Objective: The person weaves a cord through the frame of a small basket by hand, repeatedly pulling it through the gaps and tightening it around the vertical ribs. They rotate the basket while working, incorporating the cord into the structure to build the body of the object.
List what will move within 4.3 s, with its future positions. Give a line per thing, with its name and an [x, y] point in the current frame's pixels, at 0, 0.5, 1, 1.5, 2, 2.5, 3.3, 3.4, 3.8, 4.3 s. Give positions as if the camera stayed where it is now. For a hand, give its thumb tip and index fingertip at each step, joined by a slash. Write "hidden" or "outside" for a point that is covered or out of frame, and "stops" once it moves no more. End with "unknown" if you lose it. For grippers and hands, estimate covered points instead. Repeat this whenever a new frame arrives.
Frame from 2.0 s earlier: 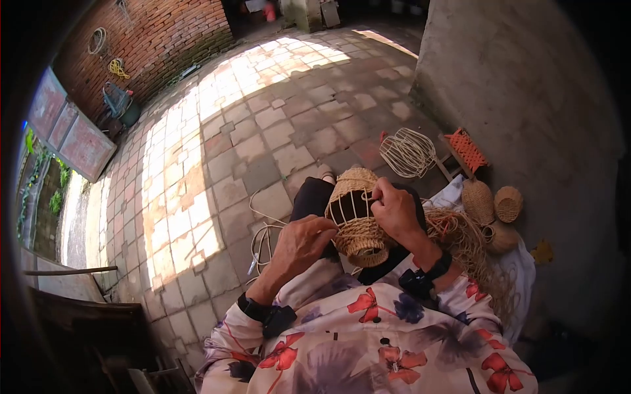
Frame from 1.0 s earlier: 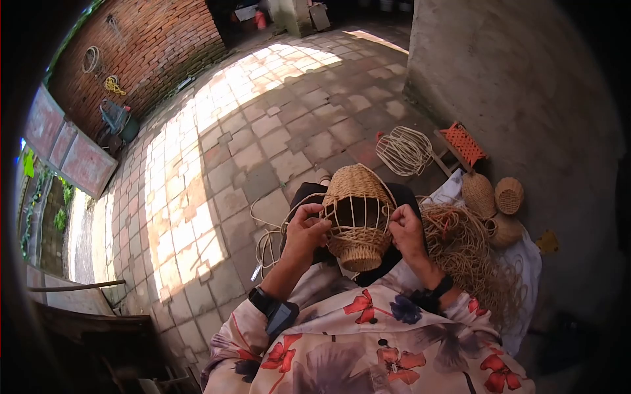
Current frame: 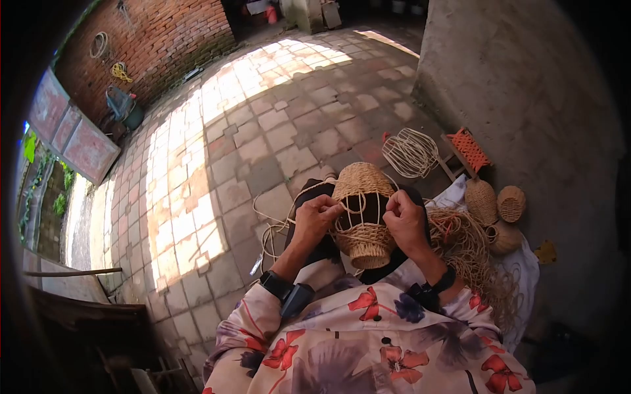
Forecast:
tan weaving cord: [320, 189] [321, 187] [262, 243] [314, 227] [323, 240] [316, 199] [339, 206] [324, 220] [335, 200] [367, 190]
left hand: [340, 209]/[337, 209] [333, 214]/[328, 202] [191, 252]/[195, 255] [302, 230]/[300, 221] [327, 247]/[327, 243] [353, 206]/[350, 203] [327, 219]/[330, 209] [311, 224]/[316, 220] [324, 207]/[326, 210] [347, 212]/[347, 203]
right hand: [388, 212]/[391, 208] [397, 213]/[401, 212] [397, 214]/[401, 212] [369, 200]/[375, 194] [393, 210]/[394, 207] [393, 213]/[394, 210] [397, 210]/[398, 210] [397, 211]/[399, 209] [398, 211]/[399, 210] [400, 212]/[405, 206]

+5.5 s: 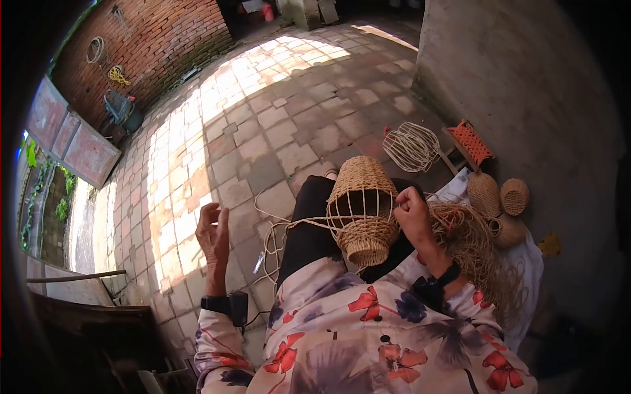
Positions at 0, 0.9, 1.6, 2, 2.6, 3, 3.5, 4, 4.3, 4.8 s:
tan weaving cord: [301, 221] [312, 191] [323, 205] [267, 213] [328, 219] [316, 204] [330, 184] [326, 181] [326, 180] [351, 187]
left hand: [229, 216]/[220, 211] [345, 210]/[341, 198] [307, 211]/[309, 203] [204, 207]/[197, 205] [333, 224]/[338, 228] [335, 206]/[335, 209] [359, 200]/[359, 201] [367, 206]/[365, 202] [366, 208]/[368, 195] [361, 205]/[357, 191]
right hand: [398, 208]/[402, 202] [398, 206]/[402, 201] [370, 198]/[369, 187] [392, 193]/[392, 190] [399, 204]/[399, 203] [397, 208]/[397, 207] stops

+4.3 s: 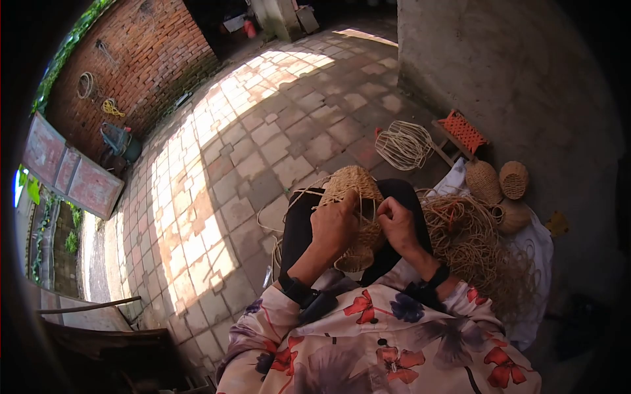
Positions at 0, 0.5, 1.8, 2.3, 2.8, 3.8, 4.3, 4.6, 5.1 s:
tan weaving cord: [311, 193] [333, 197] [337, 211] [340, 202] [324, 206] [345, 206] [301, 232] [322, 217] [268, 270]
left hand: [353, 215]/[353, 202] [344, 213]/[340, 200] [322, 204]/[328, 208] [334, 218]/[341, 211] [322, 225]/[320, 209] [325, 218]/[324, 213] [245, 250]/[241, 243] [312, 228]/[312, 225] [201, 264]/[203, 266]
right hand: [381, 215]/[381, 212] [383, 213]/[382, 211] [385, 217]/[383, 216] [384, 208]/[387, 202] [373, 207]/[375, 196] [375, 213]/[379, 203] [375, 208]/[382, 200] [351, 209]/[353, 199] [370, 206]/[367, 199]

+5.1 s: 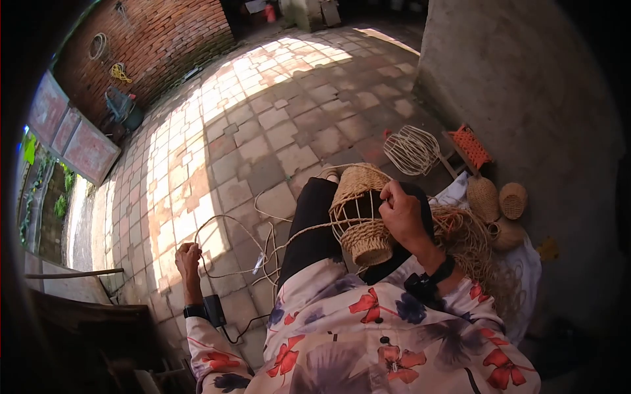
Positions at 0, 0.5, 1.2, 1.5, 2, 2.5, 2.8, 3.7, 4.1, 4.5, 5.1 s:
tan weaving cord: [266, 256] [353, 188] [359, 192] [346, 203] [361, 202] [354, 203] [270, 219] [302, 233] [322, 230] [311, 201] [332, 185]
left hand: [197, 242]/[198, 244] [350, 220]/[348, 213] [349, 214]/[347, 203] [336, 203]/[332, 197] [345, 211]/[345, 203] [335, 207]/[336, 196] [174, 223]/[175, 214] [259, 241]/[261, 250] [294, 236]/[299, 246] [326, 206]/[328, 212] [347, 210]/[339, 196]
right hand: [387, 203]/[386, 195] [386, 208]/[389, 204] [394, 209]/[398, 207] [400, 209]/[403, 208] [401, 212]/[405, 210] [390, 204]/[395, 198] [396, 205]/[402, 199] [392, 204]/[397, 198] [393, 205]/[397, 198] [393, 205]/[398, 201] [402, 214]/[406, 210]

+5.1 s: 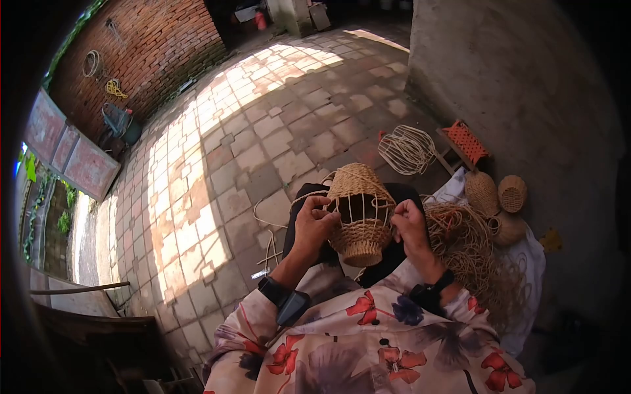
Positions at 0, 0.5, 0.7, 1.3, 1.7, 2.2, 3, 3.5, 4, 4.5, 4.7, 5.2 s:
tan weaving cord: [320, 193] [309, 222] [314, 213] [341, 202] [320, 219] [344, 204] [314, 209] [298, 222] [257, 278] [322, 197] [343, 188] [288, 227]
left hand: [337, 216]/[329, 203] [298, 229]/[297, 230] [303, 221]/[305, 224] [340, 211]/[337, 202] [308, 224]/[298, 215] [330, 215]/[329, 210] [295, 216]/[293, 215] [270, 235]/[270, 227] [223, 245]/[223, 244] [324, 207]/[328, 210] [336, 206]/[334, 202] [343, 215]/[343, 210]
right hand: [393, 217]/[397, 213] [395, 208]/[400, 204] [367, 202]/[372, 194] [385, 209]/[389, 205] [384, 209]/[388, 206] [385, 208]/[389, 205] [386, 208]/[391, 206] [386, 191]/[389, 183] [367, 190]/[368, 182] [369, 206]/[367, 202] [375, 213]/[376, 209] [380, 215]/[381, 212]

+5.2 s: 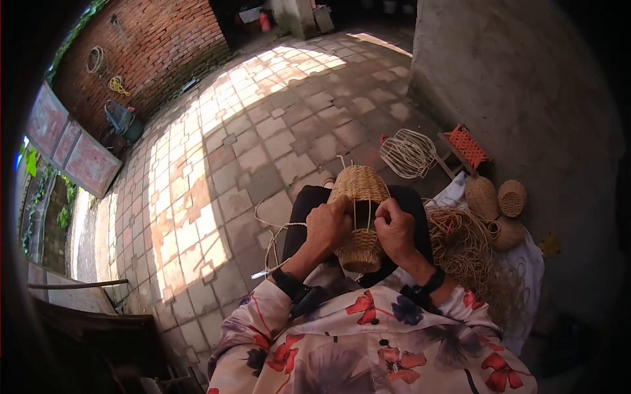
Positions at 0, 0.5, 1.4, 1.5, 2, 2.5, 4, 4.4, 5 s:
tan weaving cord: [291, 227] [327, 217] [341, 207] [318, 213] [283, 244] [313, 217] [330, 251] [342, 225] [344, 230]
left hand: [345, 216]/[345, 211] [320, 208]/[319, 205] [328, 215]/[331, 204] [293, 214]/[294, 204] [232, 234]/[231, 225] [298, 222]/[296, 221] [329, 206]/[334, 224] [333, 213]/[336, 218] [336, 222]/[340, 218]
right hand: [382, 216]/[383, 214] [390, 215]/[392, 213] [377, 203]/[394, 192] [378, 205]/[395, 192] [377, 204]/[394, 189] [378, 205]/[393, 191] [400, 211]/[397, 211] [396, 220]/[395, 217] [372, 211]/[378, 204]

